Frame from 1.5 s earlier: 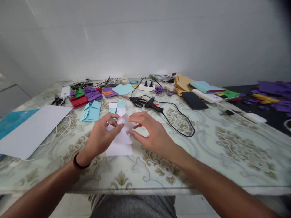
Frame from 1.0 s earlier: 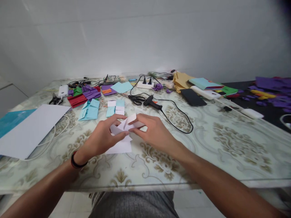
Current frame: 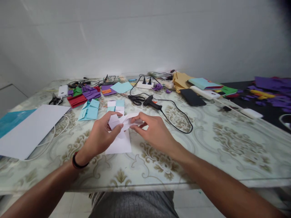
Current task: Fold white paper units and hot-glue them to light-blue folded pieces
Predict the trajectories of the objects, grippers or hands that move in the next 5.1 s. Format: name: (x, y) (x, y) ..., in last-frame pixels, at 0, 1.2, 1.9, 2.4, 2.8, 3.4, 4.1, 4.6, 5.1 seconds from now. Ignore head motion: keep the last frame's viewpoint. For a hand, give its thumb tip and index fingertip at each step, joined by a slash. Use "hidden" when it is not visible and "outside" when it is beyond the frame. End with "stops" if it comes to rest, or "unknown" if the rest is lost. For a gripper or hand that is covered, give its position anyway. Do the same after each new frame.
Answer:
white folded paper unit: (125, 122) (128, 122) (131, 132) (129, 128) (128, 128) (128, 127) (127, 129) (126, 126) (127, 126)
left hand: (122, 124)/(121, 117) (124, 125)/(122, 125) (128, 130)/(132, 133) (124, 127)/(123, 117) (120, 126)/(120, 119) (122, 131)/(131, 124) (126, 124)/(125, 124) (121, 121)/(121, 123) (122, 121)/(122, 125)
right hand: (132, 126)/(131, 125) (129, 125)/(129, 121) (133, 125)/(130, 122) (137, 122)/(135, 114) (138, 125)/(129, 121) (132, 121)/(130, 116) (129, 124)/(130, 119) (129, 122)/(132, 121) (128, 130)/(128, 116)

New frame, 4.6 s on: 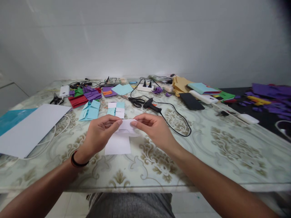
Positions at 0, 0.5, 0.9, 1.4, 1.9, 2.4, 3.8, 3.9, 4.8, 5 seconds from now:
white folded paper unit: (127, 127) (128, 127) (136, 131) (137, 134) (136, 134) (130, 135) (123, 141) (123, 141) (128, 128) (124, 131)
left hand: (122, 122)/(122, 123) (123, 122)/(122, 126) (130, 132)/(131, 133) (130, 134)/(132, 136) (130, 136)/(132, 137) (127, 130)/(127, 132) (129, 130)/(127, 134) (129, 131)/(127, 135) (128, 132)/(127, 117) (125, 127)/(123, 123)
right hand: (130, 123)/(132, 122) (128, 131)/(128, 117) (132, 127)/(133, 127) (131, 128)/(132, 133) (133, 129)/(133, 132) (133, 128)/(132, 131) (127, 129)/(129, 133) (127, 129)/(129, 134) (132, 120)/(134, 126) (128, 128)/(132, 130)

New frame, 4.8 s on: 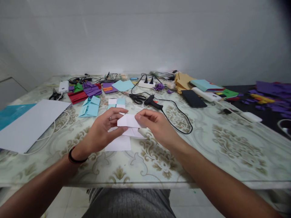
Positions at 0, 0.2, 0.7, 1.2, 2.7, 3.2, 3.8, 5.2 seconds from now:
white folded paper unit: (129, 125) (124, 127) (122, 135) (122, 135) (128, 137) (128, 137) (125, 130) (125, 130)
left hand: (129, 129)/(128, 113) (126, 124)/(124, 119) (127, 126)/(127, 125) (125, 126)/(128, 126) (126, 126)/(128, 128) (129, 126)/(128, 129) (123, 119)/(122, 124) (128, 123)/(127, 127)
right hand: (133, 117)/(135, 122) (129, 124)/(132, 127) (125, 133)/(131, 136) (125, 134)/(132, 137) (130, 127)/(131, 129) (130, 126)/(132, 128) (128, 126)/(129, 126) (129, 123)/(139, 129)

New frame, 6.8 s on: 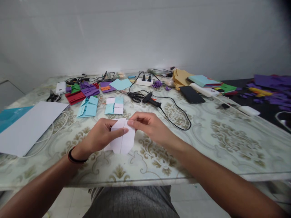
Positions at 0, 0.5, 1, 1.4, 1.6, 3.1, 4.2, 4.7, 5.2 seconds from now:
white folded paper unit: (123, 136) (121, 132) (121, 135) (114, 127) (116, 128) (124, 137) (124, 127) (126, 133) (123, 132)
left hand: (128, 129)/(125, 135) (127, 124)/(123, 129) (126, 124)/(122, 129) (116, 113)/(112, 118) (119, 116)/(114, 119) (128, 132)/(126, 136) (124, 120)/(123, 124) (126, 125)/(125, 128) (122, 122)/(120, 127)
right hand: (127, 122)/(129, 127) (127, 123)/(129, 125) (129, 130)/(131, 130) (128, 133)/(123, 127) (122, 131)/(127, 131) (129, 126)/(129, 127) (125, 126)/(129, 124) (128, 122)/(126, 119) (129, 122)/(127, 122)

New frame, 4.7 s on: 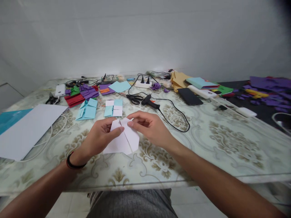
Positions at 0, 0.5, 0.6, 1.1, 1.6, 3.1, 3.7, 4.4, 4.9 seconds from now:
left hand: (125, 127)/(124, 130) (121, 125)/(119, 129) (121, 125)/(119, 129) (124, 124)/(122, 128) (125, 127)/(128, 123) (124, 127)/(126, 128) (124, 127)/(128, 123) (123, 127)/(130, 124) (125, 127)/(126, 129)
right hand: (127, 124)/(125, 122) (128, 125)/(126, 124) (127, 125)/(127, 121) (127, 126)/(126, 120) (132, 124)/(132, 124) (127, 124)/(127, 126) (129, 124)/(130, 126) (127, 125)/(129, 127) (128, 128)/(129, 132)

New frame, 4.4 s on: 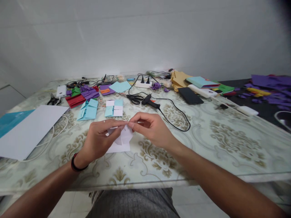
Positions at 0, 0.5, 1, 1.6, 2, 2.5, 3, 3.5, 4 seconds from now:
white folded paper unit: (122, 135) (121, 137) (115, 129) (121, 133) (125, 133) (124, 132) (125, 133) (123, 135) (124, 138)
left hand: (124, 127)/(130, 124) (125, 126)/(126, 129) (116, 117)/(116, 116) (124, 126)/(121, 118) (126, 127)/(125, 121) (126, 127)/(124, 120) (126, 128)/(124, 120) (126, 131)/(126, 124) (127, 133)/(126, 128)
right hand: (127, 124)/(129, 127) (128, 127)/(129, 131) (128, 132)/(119, 133) (126, 128)/(127, 130) (126, 128)/(128, 126) (126, 126)/(129, 123) (125, 127)/(132, 130) (125, 127)/(131, 131) (127, 129)/(131, 134)

